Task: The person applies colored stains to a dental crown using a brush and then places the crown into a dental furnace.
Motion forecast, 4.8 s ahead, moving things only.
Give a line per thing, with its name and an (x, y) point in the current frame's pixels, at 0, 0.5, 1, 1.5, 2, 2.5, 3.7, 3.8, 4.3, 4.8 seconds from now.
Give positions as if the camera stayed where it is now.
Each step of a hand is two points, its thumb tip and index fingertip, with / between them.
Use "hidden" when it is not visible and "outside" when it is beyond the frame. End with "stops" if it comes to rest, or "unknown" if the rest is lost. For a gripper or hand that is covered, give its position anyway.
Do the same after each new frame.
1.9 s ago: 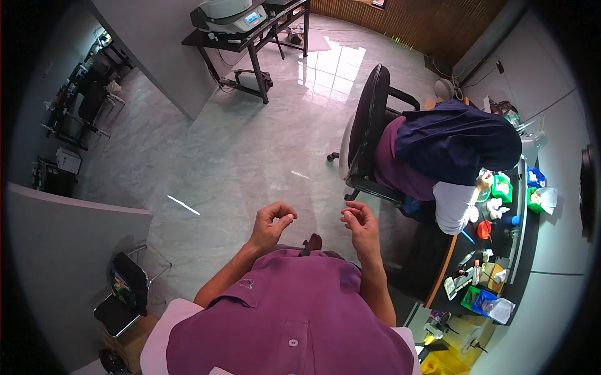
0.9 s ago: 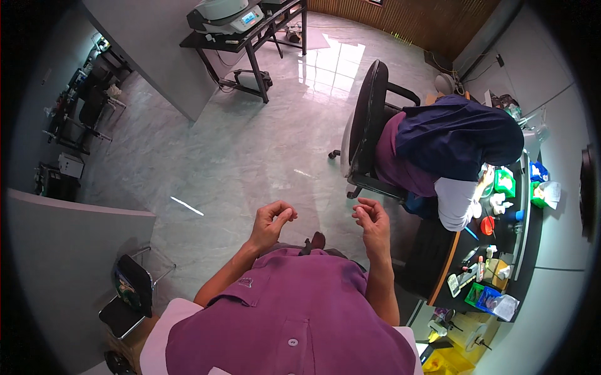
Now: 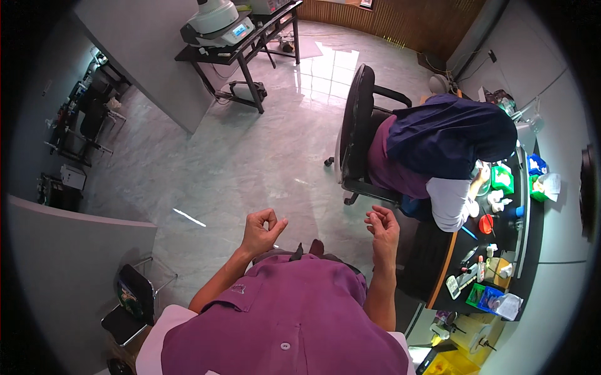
left hand: (283, 222)/(271, 229) (297, 227)/(294, 225) (289, 226)/(288, 226) (294, 225)/(292, 225) (289, 217)/(286, 227) (288, 215)/(275, 226) (284, 234)/(290, 238) (281, 234)/(288, 237) (287, 224)/(296, 227) (271, 214)/(280, 216)
right hand: (374, 213)/(373, 208) (412, 219)/(404, 229) (422, 223)/(420, 224) (428, 227)/(423, 224) (446, 228)/(436, 229) (457, 219)/(445, 223) (368, 224)/(365, 228) (417, 238)/(412, 237) (468, 258)/(465, 239) (464, 256)/(467, 237)

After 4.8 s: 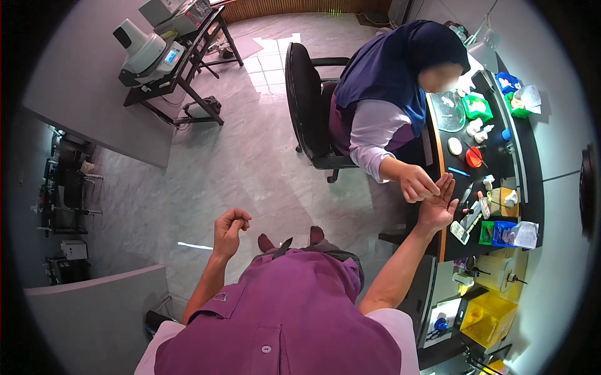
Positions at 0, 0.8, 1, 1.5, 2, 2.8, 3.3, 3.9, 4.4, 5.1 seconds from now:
left hand: (240, 221)/(248, 220) (197, 213)/(202, 209) (109, 229)/(108, 227) unknown
right hand: (457, 199)/(453, 178) (437, 197)/(435, 203) (389, 201)/(384, 198) (196, 184)/(194, 189) (107, 168)/(109, 166) (69, 197)/(68, 197) (63, 222)/(63, 220) (53, 237)/(53, 236) (56, 251)/(55, 249) (59, 255)/(58, 254)

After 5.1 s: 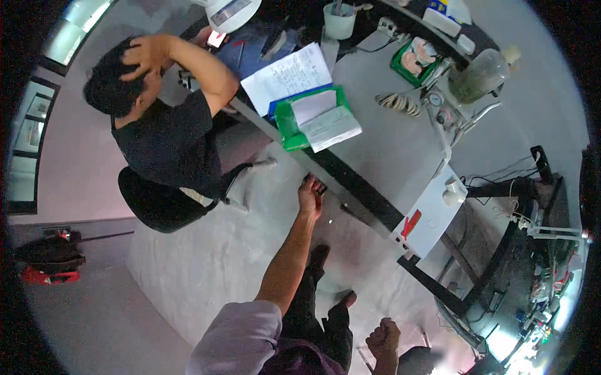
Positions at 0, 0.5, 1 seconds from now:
right hand: (385, 320)/(387, 330) (380, 309)/(379, 321) (377, 296)/(378, 306)

